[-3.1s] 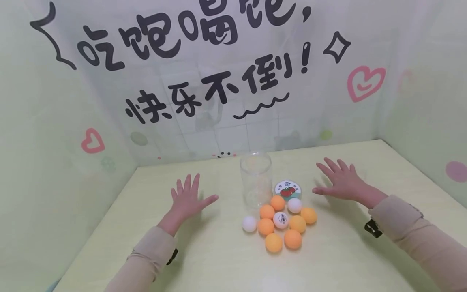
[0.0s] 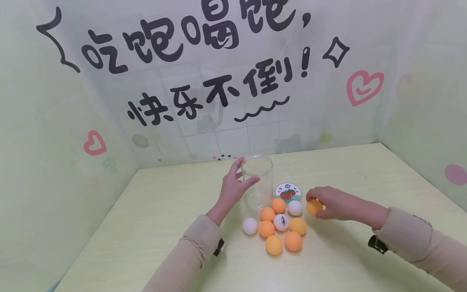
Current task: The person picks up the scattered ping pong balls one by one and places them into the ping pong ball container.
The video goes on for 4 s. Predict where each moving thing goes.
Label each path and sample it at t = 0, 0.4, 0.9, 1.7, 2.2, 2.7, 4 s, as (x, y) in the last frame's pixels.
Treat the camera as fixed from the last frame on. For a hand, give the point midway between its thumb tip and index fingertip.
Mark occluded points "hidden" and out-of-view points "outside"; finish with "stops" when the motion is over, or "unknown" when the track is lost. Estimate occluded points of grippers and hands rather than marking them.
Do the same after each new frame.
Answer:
yellow-orange ping pong ball: (314, 207) (312, 193) (305, 176) (284, 163) (272, 157) (259, 161) (258, 197)
right hand: (304, 210) (301, 196) (297, 179) (277, 164) (264, 158) (252, 160) (244, 166)

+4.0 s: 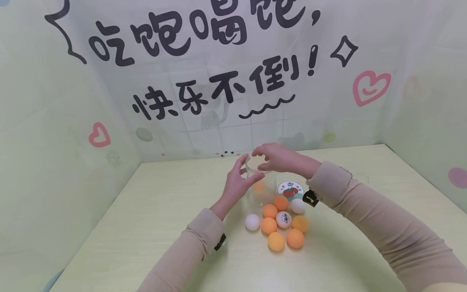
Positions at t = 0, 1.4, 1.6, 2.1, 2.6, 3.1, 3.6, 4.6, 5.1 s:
white ping pong ball: (298, 206) (298, 206) (297, 207) (297, 206) (297, 205) (297, 204) (297, 196) (290, 165) (287, 154)
right hand: (249, 163) (284, 192) (283, 201) (284, 204) (286, 206) (285, 204) (288, 197) (280, 164) (276, 154)

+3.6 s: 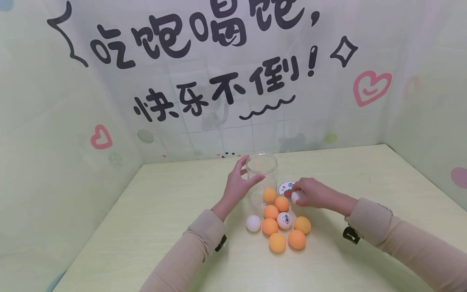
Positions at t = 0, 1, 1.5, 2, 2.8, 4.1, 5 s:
white ping pong ball: (298, 197) (290, 166) (286, 155) (275, 154) (262, 163) (258, 189) (258, 189)
right hand: (288, 197) (281, 165) (276, 155) (265, 154) (252, 163) (253, 163) (279, 183)

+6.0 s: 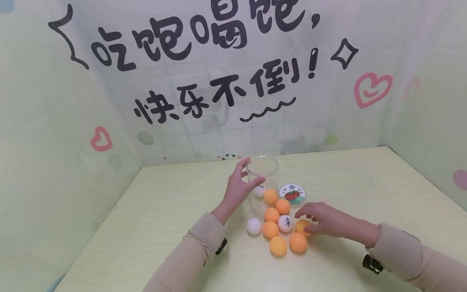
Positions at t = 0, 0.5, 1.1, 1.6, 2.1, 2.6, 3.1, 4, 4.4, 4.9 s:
yellow-orange ping pong ball: (304, 228) (304, 227) (305, 222) (306, 220) (305, 212) (306, 193) (301, 172) (273, 155) (268, 157) (265, 164)
right hand: (293, 225) (295, 226) (296, 226) (296, 225) (296, 215) (296, 197) (292, 178) (265, 157) (259, 158) (255, 165)

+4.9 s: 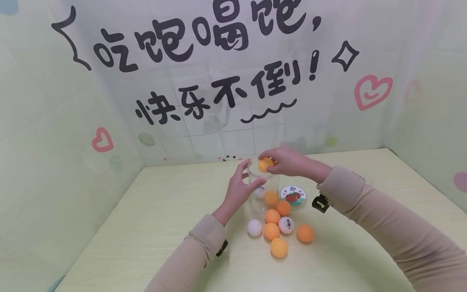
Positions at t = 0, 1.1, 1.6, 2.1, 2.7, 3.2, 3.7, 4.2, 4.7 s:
yellow-orange ping pong ball: (266, 165) (261, 198) stops
orange ping pong ball: (306, 234) (306, 234) (306, 234) (307, 230) (310, 230) (309, 230) (311, 215) (301, 189) (290, 172)
right hand: (256, 166) (274, 172) (285, 211) (294, 232) (297, 232) (297, 231) (299, 216) (290, 191) (281, 173)

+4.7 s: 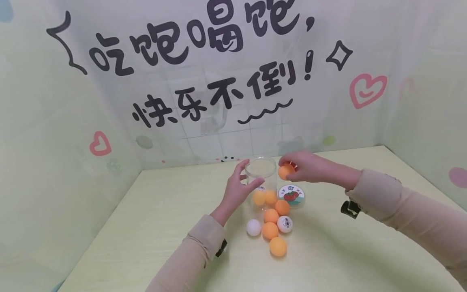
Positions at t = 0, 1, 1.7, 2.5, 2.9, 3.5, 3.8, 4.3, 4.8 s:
orange ping pong ball: (286, 171) (269, 160) (266, 184) stops
white ping pong ball with black logo: (285, 224) (285, 224) (285, 224) (285, 224) (288, 227) (292, 227) (293, 223) (293, 216) (292, 212)
right hand: (277, 173) (259, 161) (259, 161) (276, 200) (281, 226) (284, 229) (284, 224) (286, 218) (283, 214)

